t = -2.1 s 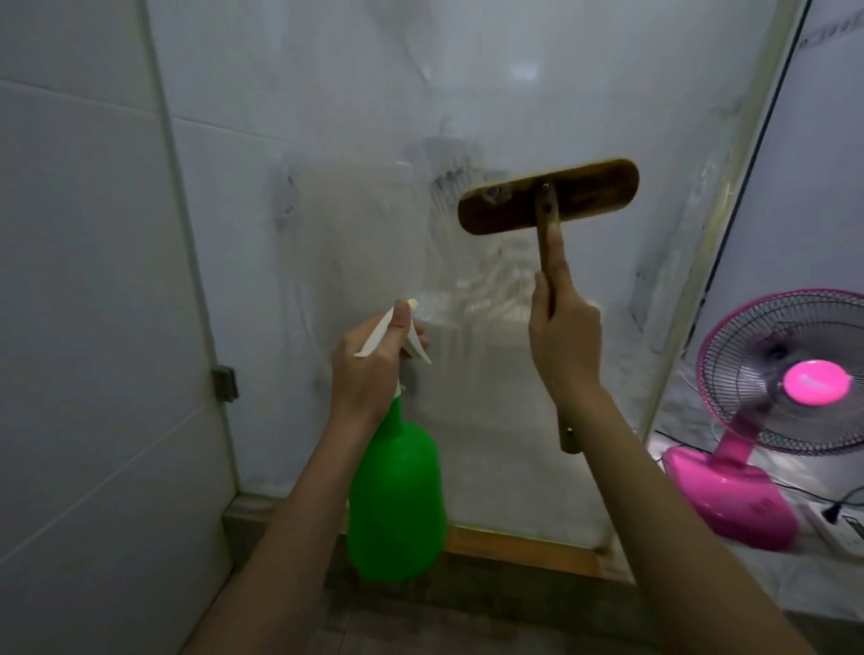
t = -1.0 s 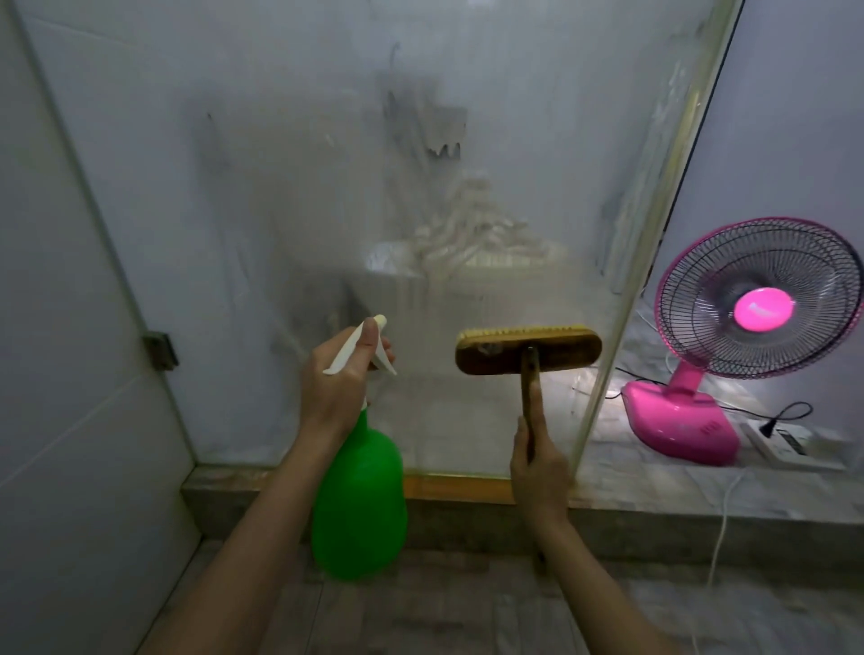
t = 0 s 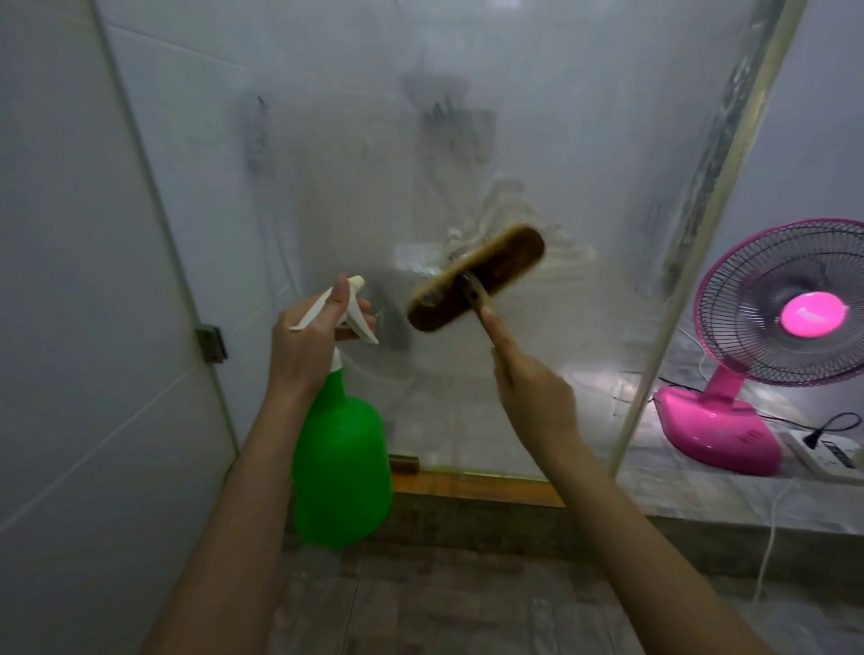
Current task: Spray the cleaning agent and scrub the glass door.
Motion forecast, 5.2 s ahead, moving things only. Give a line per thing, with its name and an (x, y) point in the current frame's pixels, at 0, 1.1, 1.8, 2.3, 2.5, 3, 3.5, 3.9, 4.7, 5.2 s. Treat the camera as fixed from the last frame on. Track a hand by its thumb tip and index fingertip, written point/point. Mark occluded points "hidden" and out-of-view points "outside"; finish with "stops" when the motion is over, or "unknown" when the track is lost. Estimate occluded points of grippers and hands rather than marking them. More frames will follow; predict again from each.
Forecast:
green spray bottle: (340, 432) (205, 481) (186, 482) (260, 469) (289, 465) (379, 499) (411, 558) (440, 568) (418, 553) (368, 549)
wooden scrub brush: (481, 298) (337, 338) (335, 314) (465, 386) (475, 263) (558, 300) (585, 367) (618, 390) (554, 452) (457, 431)
left hand: (342, 276)/(372, 296) (190, 332)/(225, 342) (165, 342)/(203, 353) (253, 334)/(283, 347) (286, 328)/(313, 341) (378, 363)/(402, 380) (412, 434)/(436, 448) (439, 444)/(460, 452) (419, 429)/(434, 467) (367, 425)/(384, 447)
right hand: (499, 360)/(499, 307) (382, 393)/(341, 340) (376, 376)/(347, 322) (476, 442)/(474, 390) (480, 321)/(490, 276) (546, 356)/(571, 319) (565, 419)/(588, 390) (595, 438)/(623, 412) (550, 499)/(563, 461) (476, 486)/(472, 442)

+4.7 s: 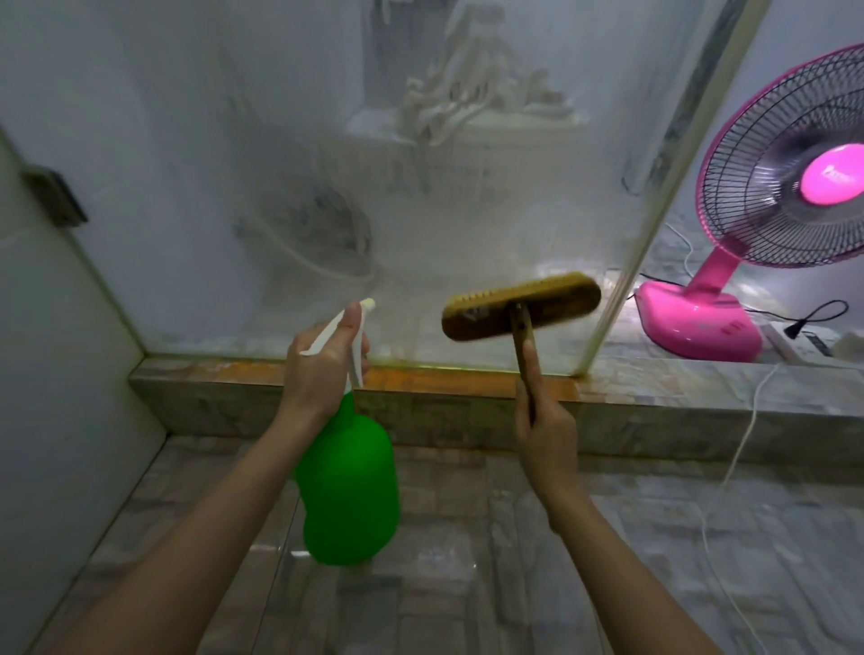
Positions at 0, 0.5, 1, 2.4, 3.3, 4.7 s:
green spray bottle: (348, 450) (275, 447) (206, 477) (80, 521) (177, 511) (333, 539)
wooden scrub brush: (522, 332) (405, 311) (304, 303) (185, 322) (409, 249) (563, 323)
left hand: (348, 303)/(371, 351) (262, 290)/(297, 324) (155, 321)/(208, 338) (9, 352)/(77, 347) (149, 330)/(194, 339) (339, 381)/(367, 396)
right hand: (515, 387)/(533, 342) (429, 376)/(422, 323) (360, 371)/(323, 307) (254, 352)/(182, 315) (427, 312)/(426, 257) (545, 373)/(570, 337)

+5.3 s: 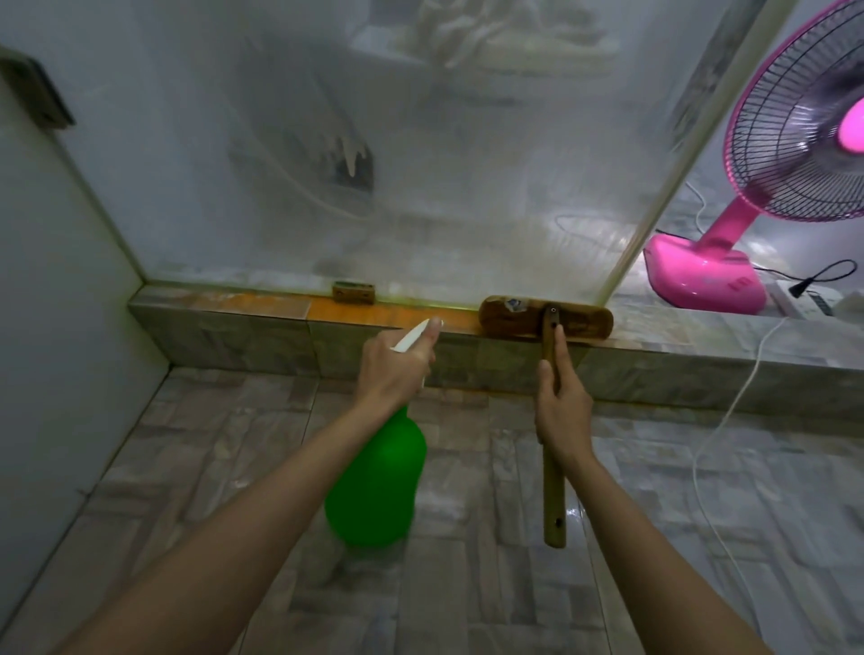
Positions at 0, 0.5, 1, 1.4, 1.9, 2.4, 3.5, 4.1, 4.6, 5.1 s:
green spray bottle: (382, 452) (318, 462) (302, 451) (290, 454) (221, 461) (133, 477) (17, 507) (110, 467) (125, 467) (163, 477)
wooden scrub brush: (551, 342) (435, 330) (461, 333) (415, 325) (382, 324) (319, 315) (300, 315) (228, 258) (166, 260) (225, 264)
left hand: (433, 316)/(435, 360) (351, 319)/(362, 361) (305, 306)/(338, 319) (301, 305)/(333, 328) (208, 305)/(246, 322) (104, 317)/(148, 327) outside/(23, 337) (60, 301)/(118, 319) (83, 307)/(132, 320) (137, 324)/(192, 336)
right hand: (548, 360)/(563, 323) (426, 346)/(434, 304) (462, 349)/(470, 305) (406, 339)/(414, 299) (374, 339)/(382, 298) (310, 332)/(325, 287) (288, 338)/(309, 295) (252, 293)/(224, 239) (248, 290)/(161, 244) (301, 298)/(236, 254)

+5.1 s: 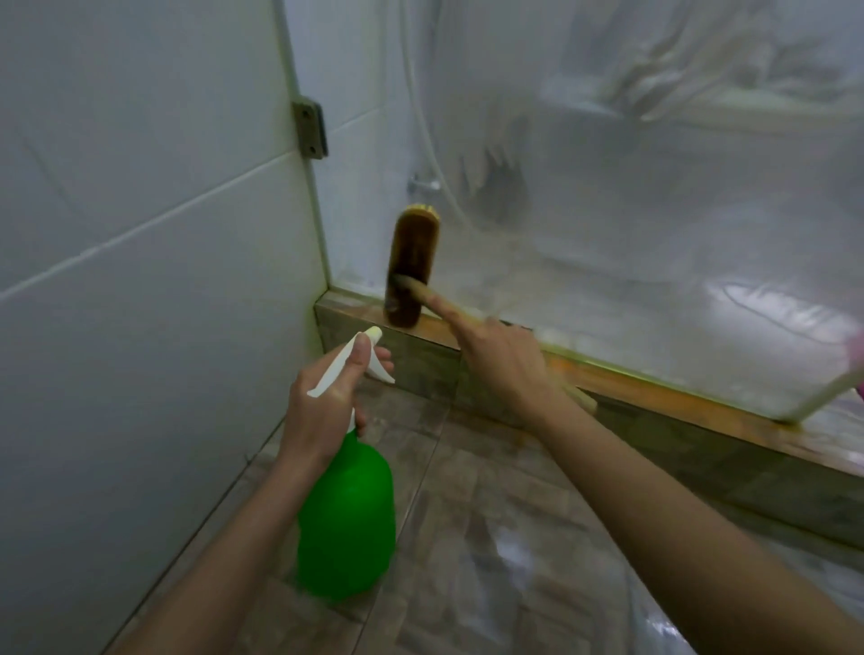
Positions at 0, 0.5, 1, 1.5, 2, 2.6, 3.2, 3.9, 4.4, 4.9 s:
green spray bottle: (348, 481) (412, 481) (494, 474) (515, 470) (537, 456) (544, 290) outside hidden hidden hidden
wooden scrub brush: (417, 289) (578, 338) (673, 359) (828, 278) (849, 120) (816, 150) outside outside outside hidden
left hand: (357, 336)/(390, 353) (437, 338)/(458, 360) (517, 325)/(550, 354) (534, 314)/(575, 336) (557, 295)/(594, 320) (553, 71)/(582, 93) outside unknown
right hand: (473, 332)/(431, 282) (624, 426)/(606, 358) (690, 432)/(705, 376) (770, 359)/(831, 319) (796, 235)/outside (762, 254)/(823, 198) (714, 103)/outside outside outside unknown

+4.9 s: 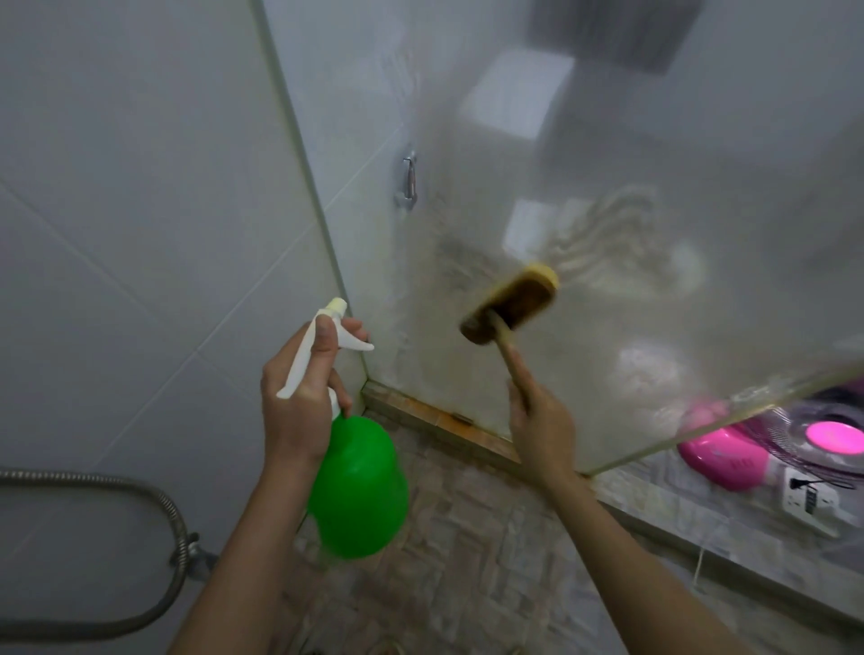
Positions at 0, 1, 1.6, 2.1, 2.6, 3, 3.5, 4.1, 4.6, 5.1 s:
green spray bottle: (354, 452) (581, 456) (696, 424) (788, 357) outside hidden hidden hidden hidden hidden
wooden scrub brush: (502, 328) (729, 391) (805, 367) (863, 360) outside hidden outside hidden hidden hidden
left hand: (317, 313)/(360, 314) (591, 323)/(632, 337) (759, 266)/(770, 314) outside unknown
right hand: (513, 383)/(515, 341) (693, 439)/(739, 414) (764, 419)/(827, 393) (794, 418)/outside outside unknown

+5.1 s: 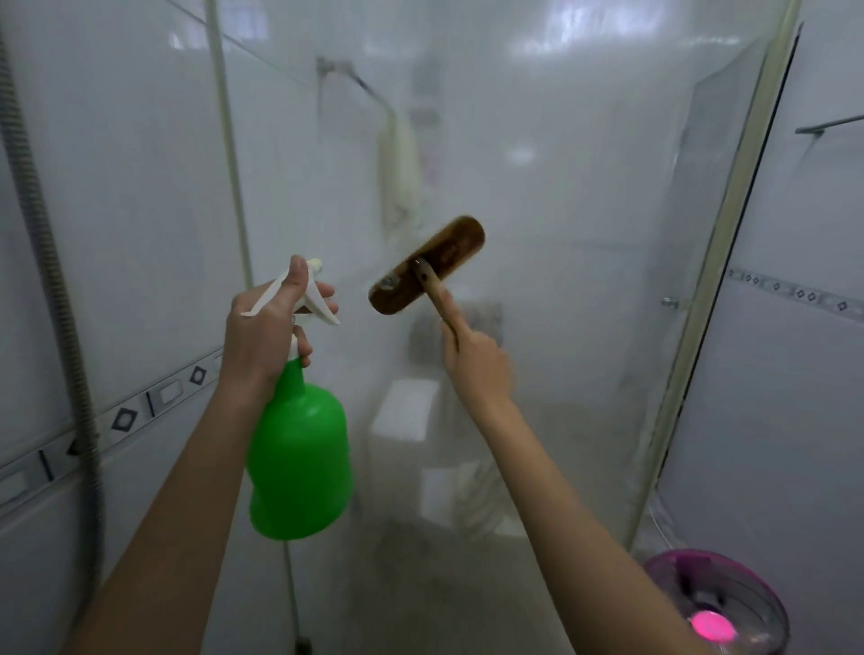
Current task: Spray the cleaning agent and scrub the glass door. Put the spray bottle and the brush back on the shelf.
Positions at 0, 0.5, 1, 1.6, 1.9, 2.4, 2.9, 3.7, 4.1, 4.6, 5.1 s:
green spray bottle: (297, 421) (391, 433) (441, 507) outside outside hidden hidden hidden hidden hidden hidden
wooden scrub brush: (432, 284) (550, 318) (550, 403) (483, 466) (419, 611) hidden hidden hidden hidden hidden hidden
left hand: (293, 255)/(327, 287) (390, 272)/(424, 302) (424, 363)/(445, 372) (435, 556)/(466, 540) outside unknown
right hand: (447, 329)/(445, 283) (553, 366)/(567, 324) (564, 453)/(570, 409) (516, 509)/(506, 467) (461, 651)/(439, 600) outside unknown

